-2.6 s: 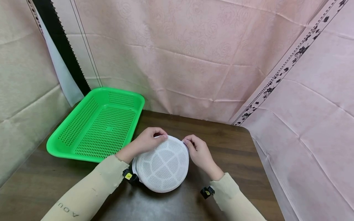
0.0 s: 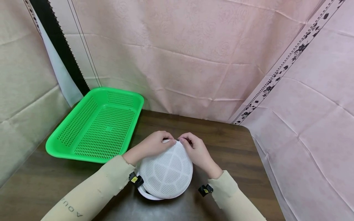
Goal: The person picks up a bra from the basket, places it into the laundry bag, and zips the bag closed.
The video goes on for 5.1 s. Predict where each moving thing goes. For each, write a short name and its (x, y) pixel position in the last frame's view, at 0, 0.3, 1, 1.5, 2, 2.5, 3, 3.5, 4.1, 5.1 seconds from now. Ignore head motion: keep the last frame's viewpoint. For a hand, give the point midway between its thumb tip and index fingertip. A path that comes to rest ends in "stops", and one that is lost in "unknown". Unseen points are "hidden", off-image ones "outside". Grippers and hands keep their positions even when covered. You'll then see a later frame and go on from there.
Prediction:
white mesh laundry bag: (165, 169) (165, 169) (165, 168) (164, 168) (165, 166) (165, 166) (165, 166) (165, 165) (164, 163) (163, 158)
left hand: (174, 142) (173, 142) (172, 141) (171, 140) (169, 137) (169, 137) (169, 137) (168, 136) (166, 134) (160, 129)
right hand: (178, 140) (178, 141) (178, 141) (180, 141) (182, 141) (182, 141) (183, 140) (183, 141) (185, 142) (187, 141)

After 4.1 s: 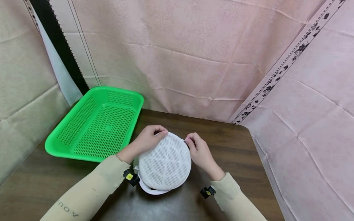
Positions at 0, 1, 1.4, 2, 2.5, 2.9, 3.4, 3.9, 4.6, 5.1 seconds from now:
white mesh laundry bag: (164, 162) (163, 158) (163, 158) (172, 156) (166, 159) (165, 161) (166, 165) stops
left hand: (166, 133) (160, 129) (161, 129) (162, 128) (173, 127) (172, 135) (173, 139) stops
right hand: (185, 141) (187, 141) (185, 140) (187, 131) (182, 134) (181, 134) (178, 136) (176, 138) stops

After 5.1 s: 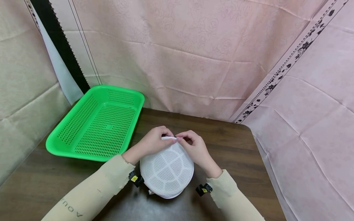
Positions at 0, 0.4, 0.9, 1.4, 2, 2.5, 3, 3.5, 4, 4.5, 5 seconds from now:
white mesh laundry bag: (166, 167) (166, 167) (166, 167) (166, 166) (165, 165) (164, 165) (163, 163) (163, 163) (163, 160) (164, 158) (167, 158)
left hand: (173, 141) (173, 141) (171, 141) (171, 140) (168, 138) (168, 138) (165, 136) (164, 134) (163, 133) stops
right hand: (176, 139) (176, 139) (178, 140) (179, 140) (181, 141) (180, 142) (182, 142) (182, 142) (183, 142) (184, 141) (186, 138)

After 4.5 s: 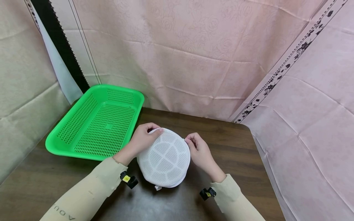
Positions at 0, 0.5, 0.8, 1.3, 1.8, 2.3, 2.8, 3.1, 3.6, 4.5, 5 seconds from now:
left hand: (161, 131) (162, 131) (174, 132) (175, 140) (175, 141) (174, 142) (173, 142) (173, 141) (172, 141) (170, 139) (169, 138)

